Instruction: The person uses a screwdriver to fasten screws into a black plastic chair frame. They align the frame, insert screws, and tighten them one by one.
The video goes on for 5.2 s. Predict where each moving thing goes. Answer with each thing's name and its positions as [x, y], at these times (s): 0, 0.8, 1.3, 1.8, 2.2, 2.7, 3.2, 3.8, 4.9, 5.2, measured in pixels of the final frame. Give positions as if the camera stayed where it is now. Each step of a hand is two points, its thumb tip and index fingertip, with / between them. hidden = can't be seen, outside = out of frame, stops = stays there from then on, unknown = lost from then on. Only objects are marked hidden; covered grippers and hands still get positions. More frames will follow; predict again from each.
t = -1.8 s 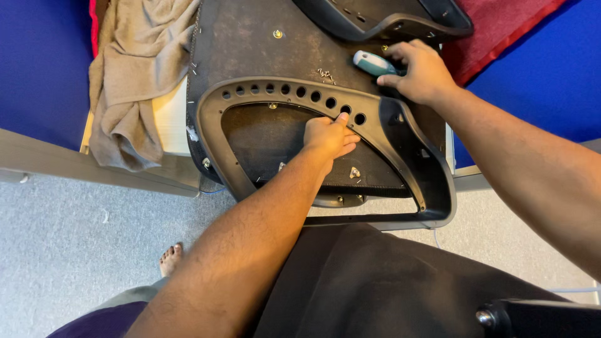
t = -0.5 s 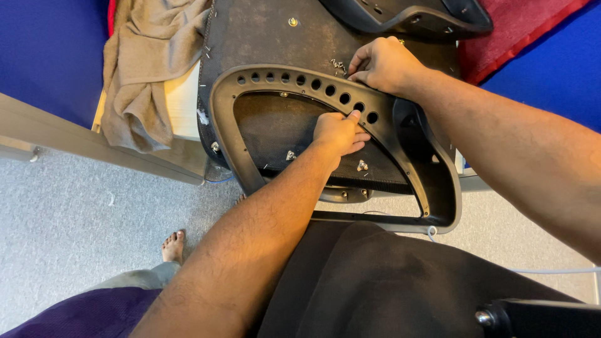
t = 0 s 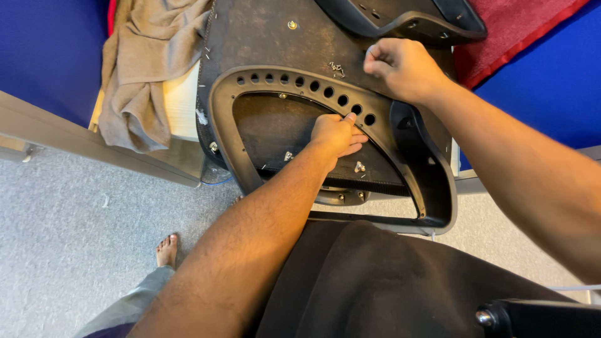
teal-handled screwdriver: [370, 50] [370, 50] [370, 50] [370, 50] [370, 50] [370, 50] [370, 50] [370, 50] [370, 50] [402, 70]
right hand: [368, 68]/[368, 66] [364, 122]/[367, 121] [367, 133]/[367, 126] [362, 132]/[368, 127] [362, 131]/[367, 127] [362, 137]/[365, 125] [358, 136]/[364, 120] [362, 131]/[368, 128] [366, 130]/[367, 121] [405, 76]/[411, 47]

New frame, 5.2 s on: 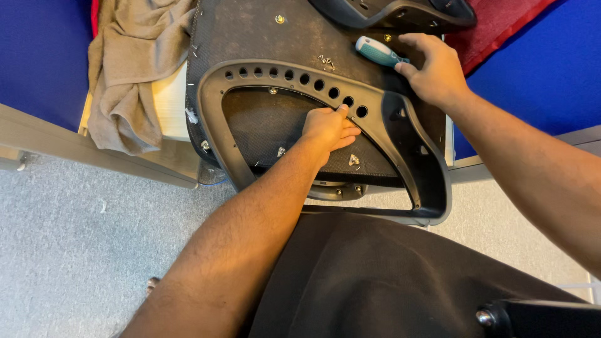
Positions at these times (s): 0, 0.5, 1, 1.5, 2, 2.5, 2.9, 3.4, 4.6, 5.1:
teal-handled screwdriver: [393, 60] [454, 19] [437, 79] [419, 84] [412, 86] [405, 96] [391, 99] [388, 96] [406, 98] [397, 95]
left hand: [345, 106]/[347, 116] [346, 110]/[348, 121] [347, 120]/[348, 127] stops
right hand: [396, 67]/[401, 37] [446, 43]/[457, 18] [416, 92]/[472, 41] [399, 99]/[445, 59] [388, 100]/[480, 46] [397, 106]/[451, 63] [384, 106]/[415, 69] [404, 96]/[418, 58] [398, 100]/[428, 67] [392, 107]/[421, 59]

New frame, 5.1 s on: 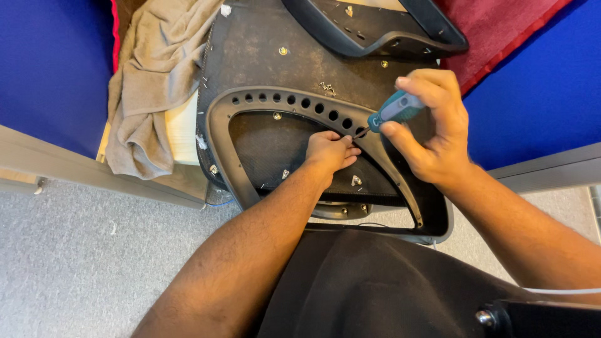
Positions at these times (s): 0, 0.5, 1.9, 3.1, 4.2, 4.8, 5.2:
teal-handled screwdriver: [387, 115] [374, 125] [385, 125] [388, 122] [369, 129] [390, 116] [391, 122]
right hand: [384, 124]/[407, 81] [375, 128]/[389, 100] [396, 137]/[407, 93] [385, 132]/[405, 92] [354, 138]/[371, 109] [387, 116]/[408, 87] [378, 123]/[410, 95]

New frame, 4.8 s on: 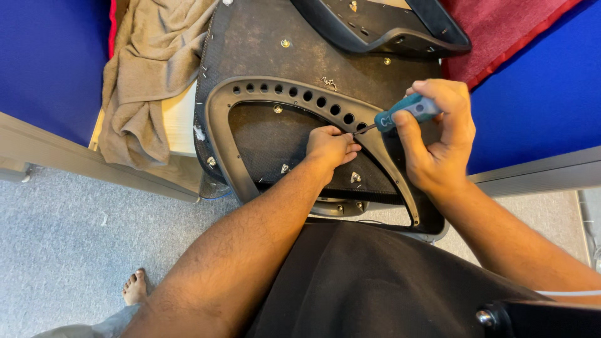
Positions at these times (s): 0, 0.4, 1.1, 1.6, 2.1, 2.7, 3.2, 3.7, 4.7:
teal-handled screwdriver: [398, 114] [398, 119] [411, 37] [339, 68] [348, 55] [294, 84] [301, 78] [302, 78] [345, 64]
black plastic armrest frame with holes: [342, 114] [340, 114] [340, 109] [339, 104] [340, 104] [362, 103] [360, 101] [365, 103] [335, 106]
small screw: hidden hidden hidden [323, 75] [308, 84] [287, 97] [289, 95] [288, 95] [295, 98]
left hand: [350, 136]/[352, 138] [348, 136]/[349, 137] [301, 109]/[300, 114] [288, 106]/[291, 105] [289, 109]/[292, 107] [294, 98]/[299, 106] [290, 99]/[300, 100] stops
right hand: [394, 113]/[419, 84] [384, 121]/[420, 93] [380, 57]/[388, 49] [342, 81]/[333, 76] [337, 71]/[338, 63] [287, 92]/[289, 80] [292, 91]/[295, 81] [292, 89]/[296, 78] [309, 34]/[317, 22]

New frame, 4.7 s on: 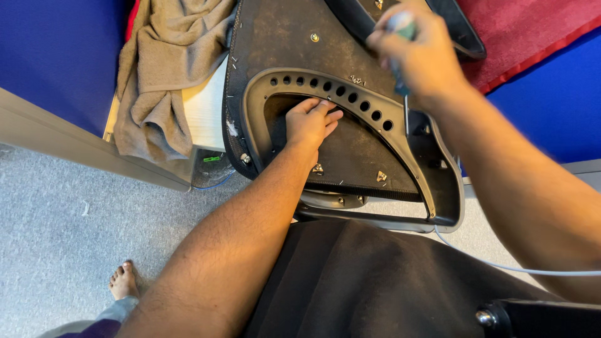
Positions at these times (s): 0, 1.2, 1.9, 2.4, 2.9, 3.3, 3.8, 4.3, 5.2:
teal-handled screwdriver: [401, 73] [408, 108] [396, 99] [385, 97] [375, 95] [373, 91] [380, 81] [374, 82] [367, 89]
right hand: [369, 40]/[377, 29] [424, 111]/[442, 97] [409, 97]/[436, 68] [405, 97]/[419, 60] [382, 105]/[407, 56] [376, 99]/[397, 55] [406, 84]/[414, 31] [386, 87]/[396, 47] [375, 94]/[375, 59]

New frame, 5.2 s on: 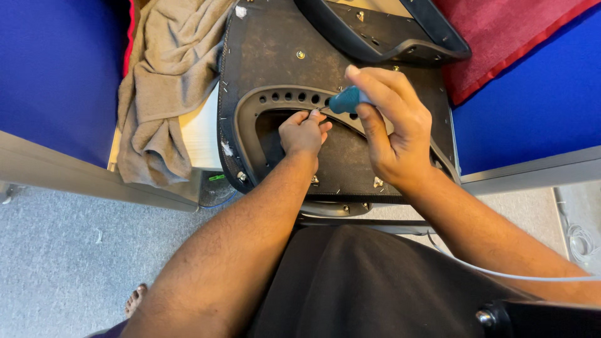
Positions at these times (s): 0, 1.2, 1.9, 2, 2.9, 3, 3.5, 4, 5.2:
teal-handled screwdriver: [345, 100] [383, 107] [388, 100] [386, 98] [387, 98] [385, 97] [383, 98] [384, 94] [380, 88]
right hand: [354, 104]/[349, 72] [403, 96]/[429, 68] [411, 92]/[432, 78] [410, 89]/[432, 77] [406, 89]/[433, 72] [404, 86]/[427, 62] [386, 104]/[409, 72] [385, 104]/[385, 63] [383, 102]/[387, 74]

